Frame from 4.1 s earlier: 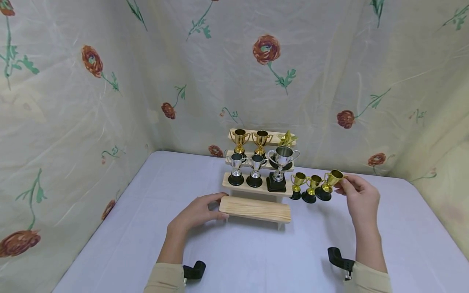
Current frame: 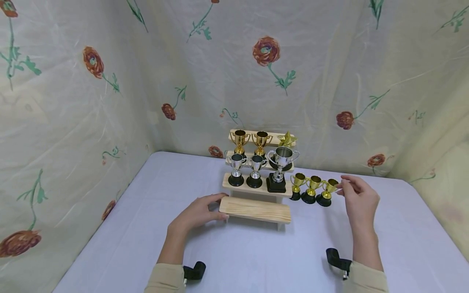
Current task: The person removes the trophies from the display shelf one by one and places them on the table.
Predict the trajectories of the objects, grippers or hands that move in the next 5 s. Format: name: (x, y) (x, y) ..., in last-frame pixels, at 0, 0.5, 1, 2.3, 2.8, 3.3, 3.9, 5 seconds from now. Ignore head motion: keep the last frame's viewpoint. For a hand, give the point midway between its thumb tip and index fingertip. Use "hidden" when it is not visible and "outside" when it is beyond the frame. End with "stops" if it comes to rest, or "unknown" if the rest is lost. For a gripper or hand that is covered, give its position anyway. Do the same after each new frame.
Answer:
right hand: (343, 175) (333, 173) (320, 172) (297, 177) (291, 177) stops

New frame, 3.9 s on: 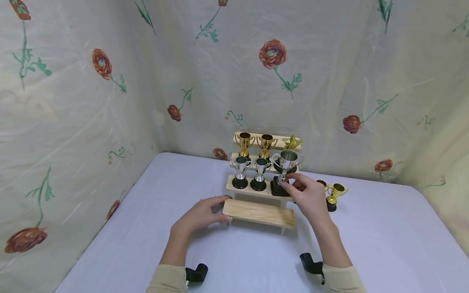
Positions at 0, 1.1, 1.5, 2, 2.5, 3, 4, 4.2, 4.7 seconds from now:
large silver trophy with square base: (284, 173) (289, 173) (299, 173) (311, 174) (317, 175) (316, 179) (306, 194) (304, 197) (305, 199)
right hand: (289, 179) (292, 180) (300, 179) (311, 180) (318, 182) (317, 184) (308, 197) (307, 200) (308, 201)

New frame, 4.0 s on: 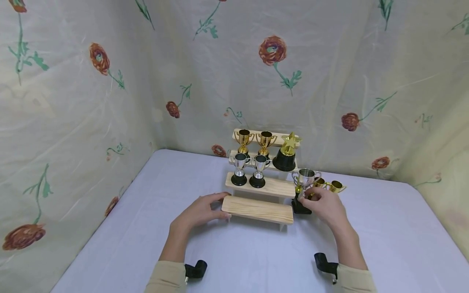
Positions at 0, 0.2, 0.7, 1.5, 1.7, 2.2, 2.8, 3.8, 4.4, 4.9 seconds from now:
large silver trophy with square base: (304, 191) (303, 194) (305, 196) (309, 200) (310, 200) (310, 200) (309, 201) (301, 201) stops
right hand: (306, 194) (305, 197) (306, 198) (310, 202) (310, 202) (310, 203) (313, 200) (323, 187) (327, 180) (313, 177)

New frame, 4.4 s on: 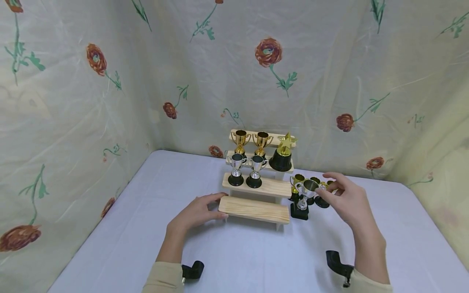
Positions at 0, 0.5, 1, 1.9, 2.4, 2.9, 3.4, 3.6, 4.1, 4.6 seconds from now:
small silver cup trophy: (256, 172) (256, 172) (256, 172) (256, 172) (256, 172) (256, 172) (256, 172) (258, 174) (269, 173) (285, 172)
right hand: (322, 179) (308, 177) (296, 175) (282, 172) (277, 168) (273, 163) (270, 166) (271, 166) (282, 163) (298, 162)

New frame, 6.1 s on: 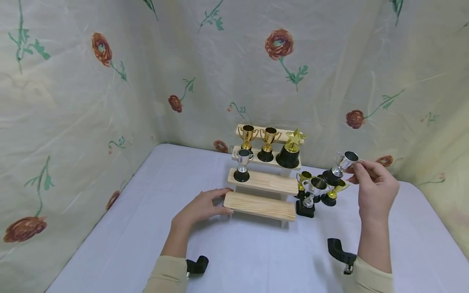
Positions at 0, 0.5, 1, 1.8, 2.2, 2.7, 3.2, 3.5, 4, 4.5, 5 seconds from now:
small silver cup trophy: (339, 168) (345, 171) (352, 175) (335, 191) (330, 197) (327, 198) (326, 201) stops
right hand: (355, 162) (359, 164) (363, 169) (347, 180) (340, 187) (336, 190) stops

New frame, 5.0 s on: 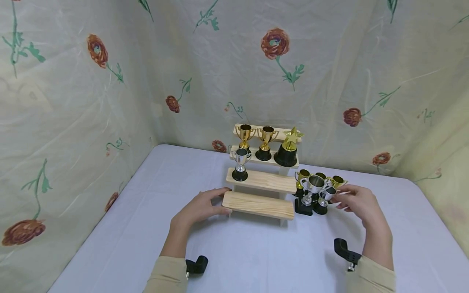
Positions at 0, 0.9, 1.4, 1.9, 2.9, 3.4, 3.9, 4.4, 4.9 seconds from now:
right hand: (336, 190) (348, 177) (343, 172) (326, 171) (302, 171) (293, 172) (281, 175) (267, 175) (260, 167)

